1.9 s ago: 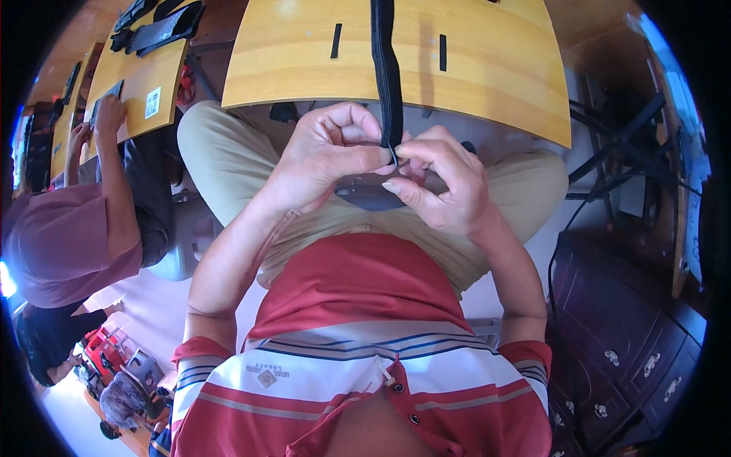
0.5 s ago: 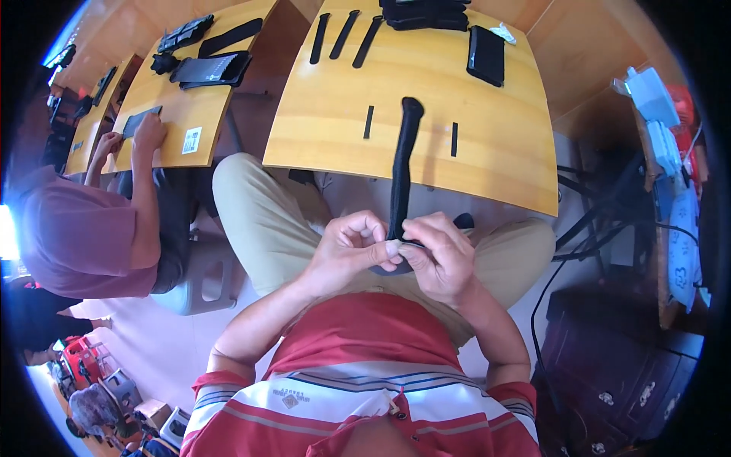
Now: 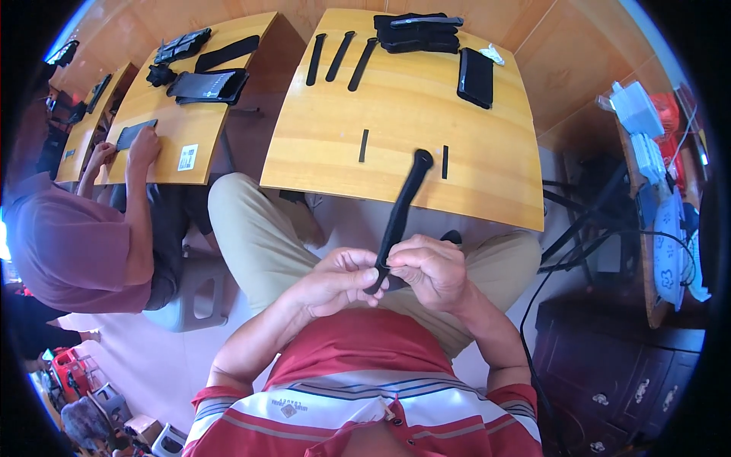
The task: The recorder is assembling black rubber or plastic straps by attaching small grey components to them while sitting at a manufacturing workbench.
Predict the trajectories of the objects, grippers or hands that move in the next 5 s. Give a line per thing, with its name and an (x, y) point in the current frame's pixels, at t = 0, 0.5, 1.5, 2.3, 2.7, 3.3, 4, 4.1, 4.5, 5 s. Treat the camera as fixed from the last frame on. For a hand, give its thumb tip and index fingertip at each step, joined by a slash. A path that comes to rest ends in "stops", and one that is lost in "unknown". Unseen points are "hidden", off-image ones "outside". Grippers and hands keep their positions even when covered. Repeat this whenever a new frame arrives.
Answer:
bundle of black straps: (400, 215) (381, 252) (355, 217) (354, 207) (355, 198) (365, 160) (362, 175) (364, 175) (373, 182) (380, 171)
single black strap: hidden (519, 54) (413, 84) (386, 83) stops
left hand: (371, 271)/(386, 269) (351, 320)/(355, 309) (340, 283)/(343, 273) (344, 276)/(346, 263) (346, 268)/(348, 258) (374, 235)/(373, 218) (384, 251)/(387, 235) (387, 251)/(390, 233) (388, 258)/(392, 243) (392, 244)/(392, 229)
right hand: (391, 269)/(396, 260) (569, 69)/(562, 67) (407, 111)/(408, 106) (378, 113)/(381, 106) (380, 119)/(383, 105) (375, 246)/(382, 217) (391, 261)/(393, 234) (395, 259)/(394, 233) (402, 264)/(398, 245) (402, 250)/(402, 237)

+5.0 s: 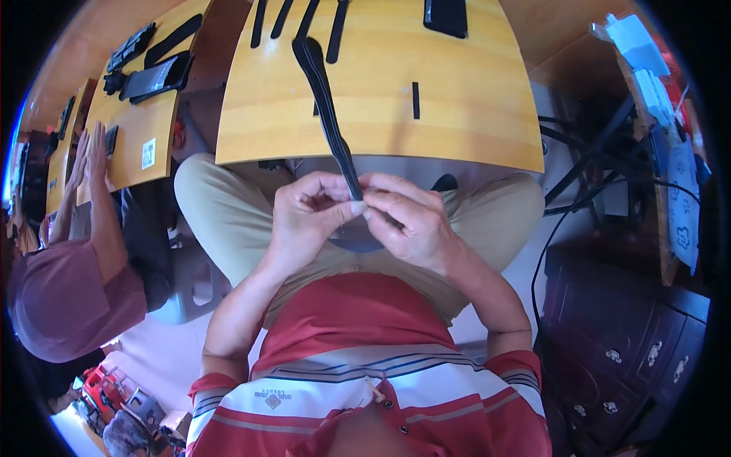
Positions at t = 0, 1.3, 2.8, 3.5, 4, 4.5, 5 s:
bundle of black straps: (331, 123) (347, 126) (334, 130) (372, 127) (408, 130) (425, 139) (422, 139)
left hand: (358, 205)/(357, 188) (370, 195)/(375, 180) (368, 196)/(370, 179) (377, 213)/(370, 199) (383, 222)/(382, 195) (383, 219)/(387, 190) (382, 219)/(383, 204)
right hand: (371, 211)/(366, 196) (387, 208)/(387, 199) (389, 211)/(381, 200) (389, 218)/(397, 215) (399, 221)/(399, 217) (396, 222)/(409, 220) (395, 223)/(409, 221)

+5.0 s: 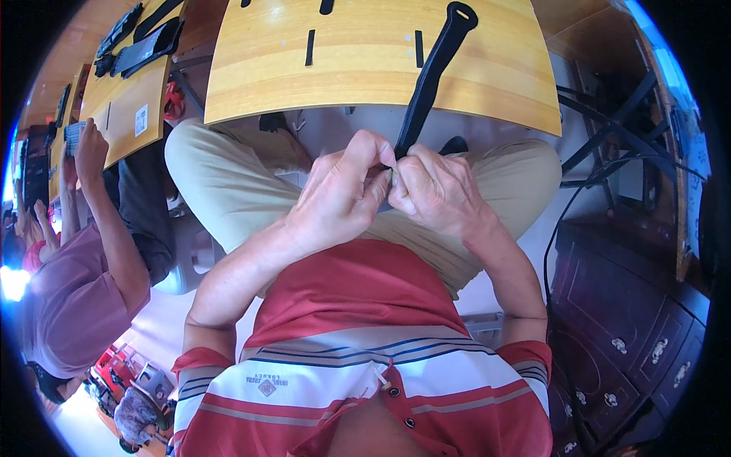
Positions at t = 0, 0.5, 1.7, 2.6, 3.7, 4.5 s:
bundle of black straps: (427, 85) (390, 83) (365, 78) (393, 94) (411, 98) (405, 108)
left hand: (382, 172)/(383, 154) (388, 169)/(377, 141) (386, 166)/(382, 159) (399, 181)/(399, 177) (385, 200)/(369, 193) (385, 200)/(369, 194)
right hand: (398, 177)/(413, 175) (397, 174)/(406, 156) (403, 170)/(404, 162) (405, 172)/(414, 166) (394, 198)/(410, 197) (388, 199)/(406, 162)

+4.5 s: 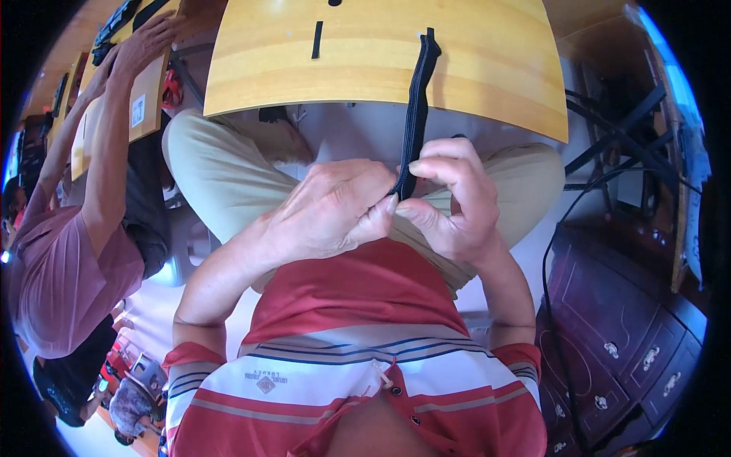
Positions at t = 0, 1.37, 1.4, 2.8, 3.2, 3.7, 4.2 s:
bundle of black straps: (417, 112) (360, 124) (358, 124) (377, 124) (402, 158) (385, 168) (409, 146)
single black strap: hidden hidden hidden hidden (523, 70) outside outside
left hand: (391, 205)/(375, 199) (383, 242)/(391, 210) (382, 243)/(390, 212) (343, 214)/(354, 219) (332, 232)/(339, 235) (328, 224)/(331, 229) (347, 183)/(353, 211)
right hand: (395, 206)/(416, 169) (391, 220)/(399, 216) (389, 222)/(397, 218) (364, 197)/(370, 190) (597, 34)/(584, 36) (577, 8)/(579, 6) (525, 22)/(528, 21)

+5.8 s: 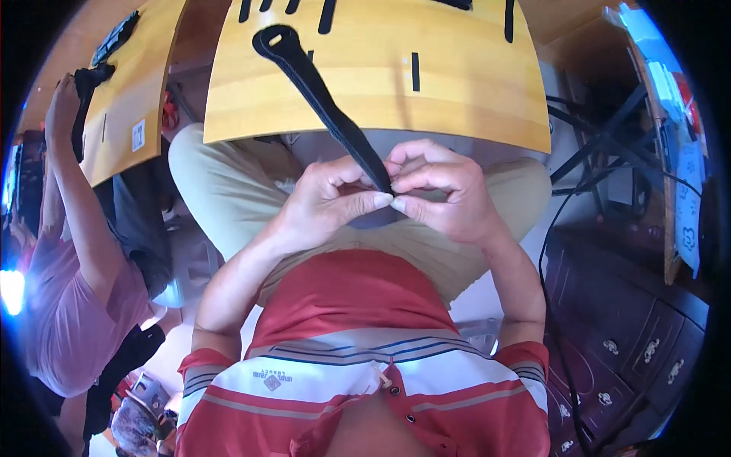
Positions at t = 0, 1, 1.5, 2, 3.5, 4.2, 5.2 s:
bundle of black straps: (328, 112) (311, 98) (335, 100) (352, 113) (362, 117) (365, 118) (400, 116)
left hand: (387, 198)/(397, 173) (383, 185)/(378, 172) (382, 198)/(379, 185) (379, 207)/(376, 194) (378, 207)/(380, 197) (381, 211)/(382, 202) (386, 205)/(388, 189)

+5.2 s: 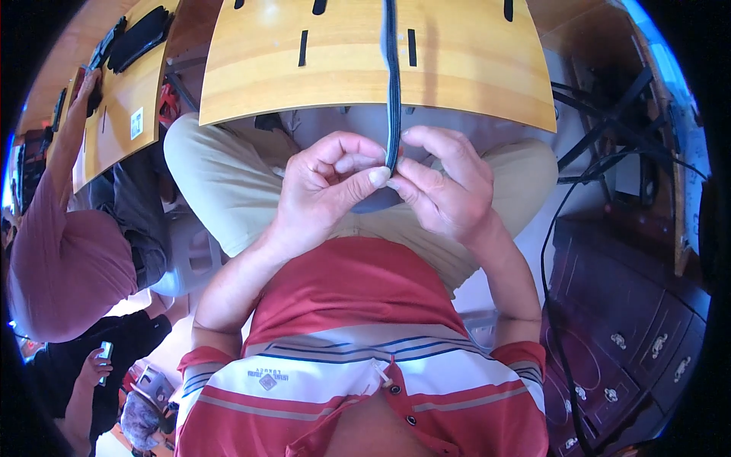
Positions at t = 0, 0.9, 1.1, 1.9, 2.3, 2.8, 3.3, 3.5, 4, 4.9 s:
bundle of black straps: (394, 82) (386, 114) (375, 112) (349, 121) (348, 127) (342, 123) (326, 117) (328, 111) (394, 109) (400, 116)
left hand: (381, 174)/(384, 158) (373, 183)/(386, 172) (366, 179)/(377, 171) (362, 185)/(370, 171) (360, 199)/(361, 187) (365, 209)/(365, 201) (367, 208)/(366, 198) (368, 209)/(367, 197) (377, 206)/(381, 178) (376, 204)/(384, 195)
right hand: (395, 177)/(403, 159) (391, 184)/(404, 164) (386, 181)/(396, 163) (386, 183)/(386, 170) (390, 203)/(388, 191) (389, 211)/(387, 197) (396, 205)/(388, 195) (397, 203)/(389, 197) (398, 202)/(402, 197) (391, 208)/(404, 199)

